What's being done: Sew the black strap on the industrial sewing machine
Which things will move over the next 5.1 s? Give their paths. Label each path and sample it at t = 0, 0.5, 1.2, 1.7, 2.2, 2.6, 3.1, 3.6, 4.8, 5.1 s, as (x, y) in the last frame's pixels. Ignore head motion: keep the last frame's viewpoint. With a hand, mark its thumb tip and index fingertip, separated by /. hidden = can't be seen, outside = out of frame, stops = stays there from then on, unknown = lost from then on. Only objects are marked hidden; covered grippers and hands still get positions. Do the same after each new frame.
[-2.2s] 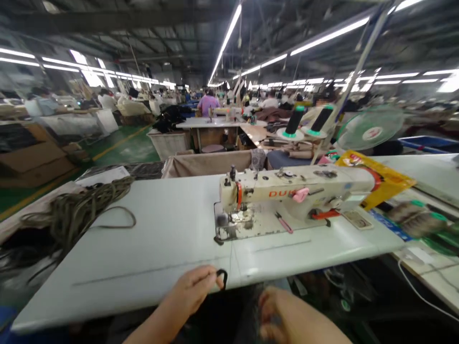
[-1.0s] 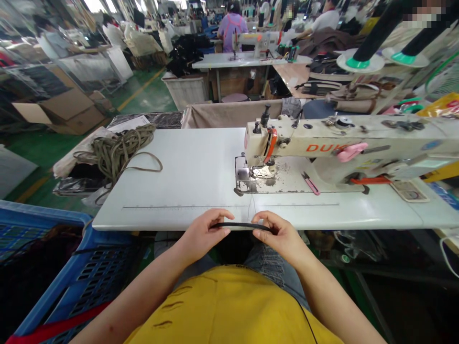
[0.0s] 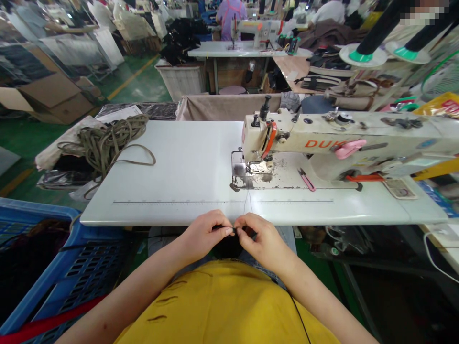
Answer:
black strap: (235, 230) (235, 227) (226, 223) (235, 240) (230, 230) (232, 233) (234, 231) (223, 231) (236, 225) (241, 220)
left hand: (232, 228)/(230, 235) (230, 227)/(230, 233) (218, 219)/(215, 226) (236, 240)/(233, 248) (229, 228)/(228, 236) (227, 238)/(227, 245) (238, 239)/(224, 247) (216, 228)/(197, 236) (225, 222)/(225, 232) (230, 222)/(229, 224)
right hand: (241, 229)/(238, 233) (245, 228)/(241, 226) (267, 209)/(267, 211) (244, 214)/(244, 218) (254, 225)/(250, 225) (247, 236)/(251, 249) (245, 229)/(250, 237) (275, 223)/(280, 233) (252, 227)/(253, 234) (252, 227)/(251, 228)

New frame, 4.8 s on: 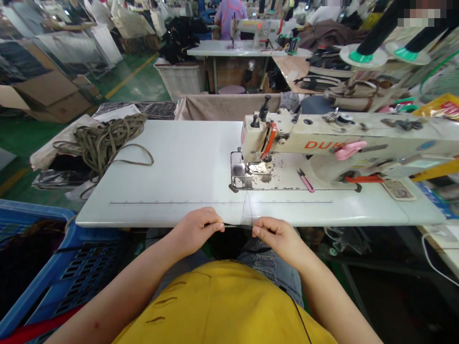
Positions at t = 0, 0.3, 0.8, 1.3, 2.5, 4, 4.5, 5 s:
black strap: (235, 226) (240, 221) (237, 225) (236, 229) (239, 228) (236, 227) (236, 226) (233, 242)
left hand: (224, 224)/(224, 234) (229, 224)/(228, 225) (235, 231)/(233, 230) (234, 234)/(236, 231) (237, 232)/(237, 229) (232, 222)/(230, 230) (229, 223)/(227, 228) (230, 241)/(229, 247)
right hand: (251, 229)/(252, 235) (251, 229)/(250, 230) (255, 225)/(249, 218) (241, 229)/(239, 233) (248, 227)/(244, 230) (252, 221)/(253, 225) (253, 236)/(251, 244) (246, 246)/(244, 256)

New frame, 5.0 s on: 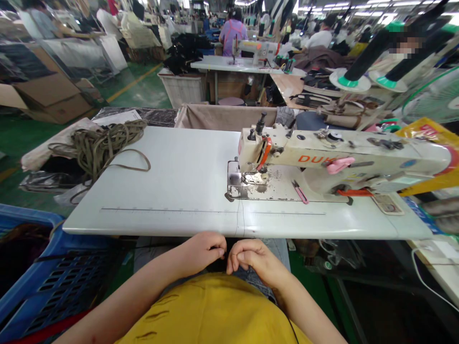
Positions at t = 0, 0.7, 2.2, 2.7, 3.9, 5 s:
black strap: (226, 254) (232, 246) (229, 234) (239, 239) (235, 245) (229, 241)
left hand: (223, 253)/(222, 259) (233, 246)/(228, 256) (215, 230)/(213, 237) (226, 238)/(226, 240) (230, 245)/(231, 252) (222, 235)/(220, 242)
right hand: (239, 259)/(237, 269) (251, 239)/(258, 251) (251, 239)/(251, 246) (262, 238)/(267, 252) (242, 244)/(238, 249) (243, 245)/(236, 248)

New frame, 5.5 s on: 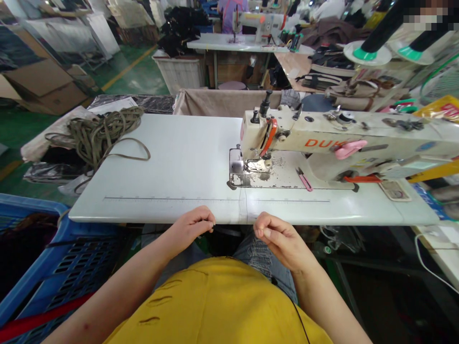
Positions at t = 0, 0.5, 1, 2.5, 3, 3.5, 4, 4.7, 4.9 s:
black strap: (217, 227) (230, 236) (232, 233) (227, 226) (236, 222) (238, 227) stops
left hand: (212, 222)/(209, 230) (231, 238)/(221, 249) (233, 231)/(231, 240) (212, 222)/(211, 227) (218, 218)/(221, 221) (230, 233)/(226, 233) (232, 234)/(234, 235) (234, 236)/(238, 233) (235, 236)/(239, 231)
right hand: (263, 229)/(261, 233) (242, 225)/(243, 229) (250, 219)/(249, 222) (241, 235)/(246, 243) (262, 233)/(264, 245) (253, 234)/(257, 244) (243, 234)/(242, 227) (243, 235)/(235, 228) (246, 234)/(236, 226)

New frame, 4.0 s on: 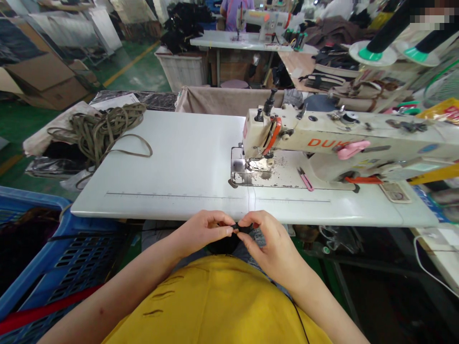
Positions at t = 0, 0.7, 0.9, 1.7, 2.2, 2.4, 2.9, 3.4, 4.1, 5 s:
black strap: (237, 228) (236, 230) (238, 228) (240, 226) (238, 227) (237, 226) (238, 228) (238, 228) (231, 221) (219, 224)
left hand: (234, 232)/(235, 232) (236, 234)/(240, 231) (237, 233)/(241, 229) (237, 234)/(239, 227) (236, 232)/(237, 227) (236, 232)/(237, 227) (236, 233)/(237, 228) (233, 229)/(231, 237) (226, 220)/(222, 231) (229, 226)/(226, 232)
right hand: (245, 231)/(244, 224) (245, 233)/(238, 226) (248, 231)/(238, 223) (248, 229)/(239, 217) (248, 228)/(240, 219) (247, 229)/(240, 224) (249, 224)/(244, 225) (250, 221)/(250, 224) (233, 228)/(230, 217) (241, 237)/(239, 248)

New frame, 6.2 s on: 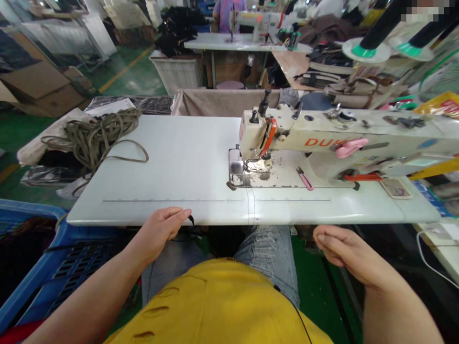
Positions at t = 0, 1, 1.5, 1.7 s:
black strap: (191, 220) (230, 218) (240, 224) (242, 225)
left hand: (195, 206)/(179, 223) (213, 212)/(211, 218) (223, 226)/(223, 221) (225, 222)/(227, 224)
right hand: (307, 233)/(312, 242) (256, 223)/(256, 234) (265, 229)/(264, 229) (265, 228)/(265, 230)

